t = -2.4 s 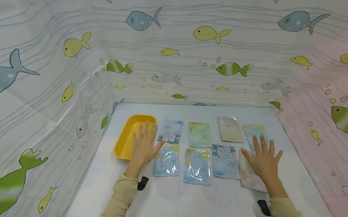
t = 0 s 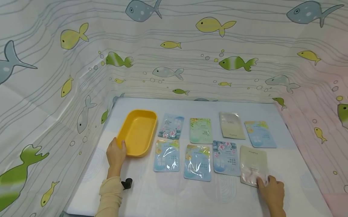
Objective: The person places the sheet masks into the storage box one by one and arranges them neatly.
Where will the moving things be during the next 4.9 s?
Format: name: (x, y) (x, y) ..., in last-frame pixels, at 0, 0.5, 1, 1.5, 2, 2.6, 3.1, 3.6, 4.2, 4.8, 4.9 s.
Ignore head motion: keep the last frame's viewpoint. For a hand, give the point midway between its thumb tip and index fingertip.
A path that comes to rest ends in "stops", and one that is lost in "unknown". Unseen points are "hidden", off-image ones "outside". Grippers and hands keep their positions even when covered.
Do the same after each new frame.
beige sheet mask packet: (254, 166) (254, 167) (255, 169) (258, 165) (244, 146) (210, 131) (186, 121) (166, 121) (146, 128) (138, 134) (137, 135)
right hand: (264, 180) (264, 182) (264, 187) (268, 181) (252, 162) (219, 144) (195, 134) (176, 131) (152, 137) (142, 142) (141, 142)

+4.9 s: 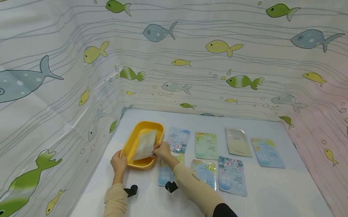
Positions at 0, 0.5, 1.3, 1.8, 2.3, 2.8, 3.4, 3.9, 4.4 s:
right hand: (148, 152) (146, 157) (146, 155) (146, 155) (143, 156) (145, 155) (169, 155) (186, 157) (206, 160)

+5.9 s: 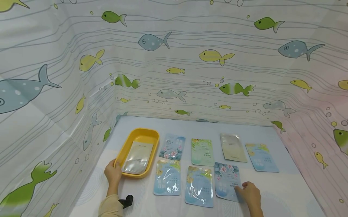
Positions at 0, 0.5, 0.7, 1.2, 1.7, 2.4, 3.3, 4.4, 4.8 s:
blue mask packet with pink flowers: (228, 181) (227, 182) (227, 182) (228, 182) (228, 181) (231, 177) (220, 162) (195, 153) (188, 150)
right hand: (238, 190) (237, 192) (238, 193) (238, 196) (239, 196) (243, 191) (231, 174) (206, 162) (198, 158)

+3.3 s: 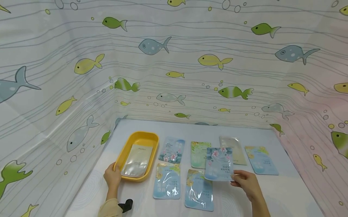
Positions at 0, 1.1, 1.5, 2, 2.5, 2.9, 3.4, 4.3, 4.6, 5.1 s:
blue mask packet with pink flowers: (219, 164) (195, 155) (188, 152) (172, 151) (160, 152) (151, 154) (146, 156) (138, 161) stops
right hand: (231, 176) (205, 164) (197, 161) (182, 159) (168, 158) (158, 159) (151, 161) (142, 165) (141, 169) (140, 170)

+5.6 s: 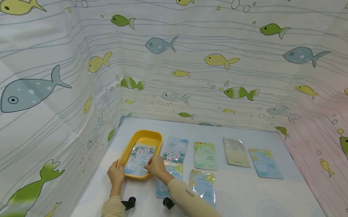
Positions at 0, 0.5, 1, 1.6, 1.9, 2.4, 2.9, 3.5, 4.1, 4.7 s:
right hand: (143, 168) (147, 164) (167, 163) (191, 174) (199, 176) (214, 185) (217, 191) (213, 193) stops

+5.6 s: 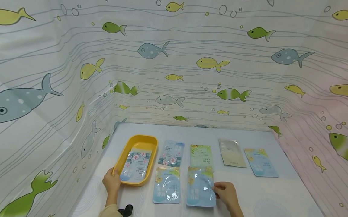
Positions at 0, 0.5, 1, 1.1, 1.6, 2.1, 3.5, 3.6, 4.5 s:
blue mask packet with yellow flowers: (201, 187) (194, 177) (184, 169) (181, 167) (167, 162) (154, 160) (138, 165) stops
right hand: (211, 189) (205, 179) (194, 170) (191, 168) (176, 162) (163, 160) (144, 164) (144, 166) (144, 168)

